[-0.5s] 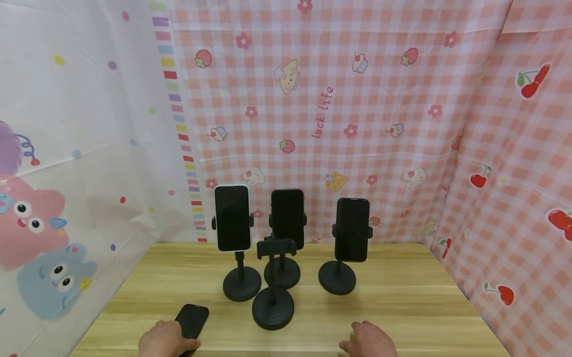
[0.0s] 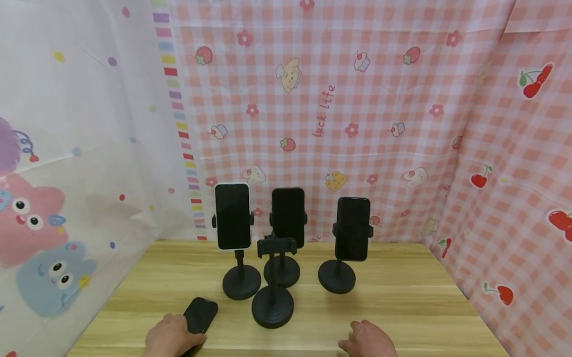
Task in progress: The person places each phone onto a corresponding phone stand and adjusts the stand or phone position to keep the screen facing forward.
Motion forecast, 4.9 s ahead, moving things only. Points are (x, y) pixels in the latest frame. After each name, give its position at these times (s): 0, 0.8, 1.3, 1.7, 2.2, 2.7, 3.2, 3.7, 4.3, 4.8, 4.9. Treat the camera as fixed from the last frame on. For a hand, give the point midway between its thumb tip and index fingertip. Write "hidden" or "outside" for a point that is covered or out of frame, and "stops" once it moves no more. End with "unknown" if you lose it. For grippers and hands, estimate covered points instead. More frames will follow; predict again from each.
black smartphone: (192, 322) (217, 311) (225, 311) (230, 310) (232, 311) (235, 307) (241, 304) (244, 302) (249, 301) stops
left hand: (199, 329) (219, 311) (227, 312) (230, 307) (233, 308) (237, 302) (241, 300) (245, 298) (250, 298) stops
right hand: (341, 335) (341, 337) (341, 337) (340, 336) (340, 332) (334, 303) (319, 272) (298, 244) (284, 244) stops

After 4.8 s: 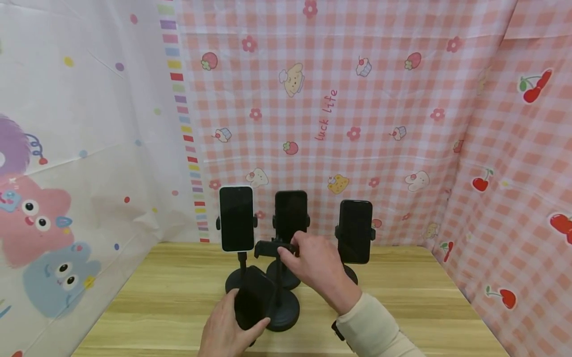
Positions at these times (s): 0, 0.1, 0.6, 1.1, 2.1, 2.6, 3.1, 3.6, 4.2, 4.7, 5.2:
black smartphone: (253, 300) (254, 299) (263, 290) (271, 277) (274, 263) (272, 257) (269, 255) stops
black round-base phone stand: (279, 291) (279, 291) (283, 301) (285, 310) (283, 308) (282, 306) (281, 302) (280, 300) (280, 298) (279, 295) (280, 293)
left hand: (254, 298) (255, 296) (268, 287) (273, 275) (280, 265) (277, 263) (273, 261) (273, 260) (271, 260) (271, 255) (268, 250)

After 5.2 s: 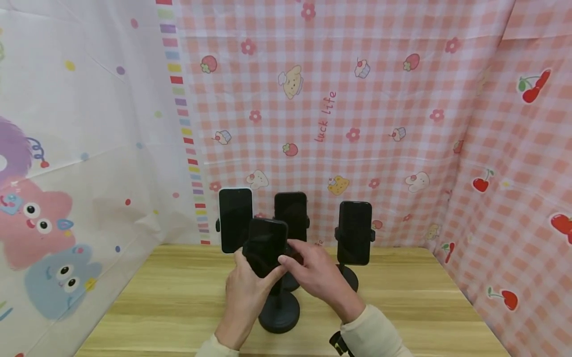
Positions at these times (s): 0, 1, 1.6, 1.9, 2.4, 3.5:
black smartphone: (265, 254) (274, 256) (276, 257) stops
left hand: (268, 252) (260, 246) (262, 247) (263, 250) (261, 251) (256, 286)
right hand: (282, 246) (286, 243) (288, 245) (289, 245) (289, 246) (300, 283)

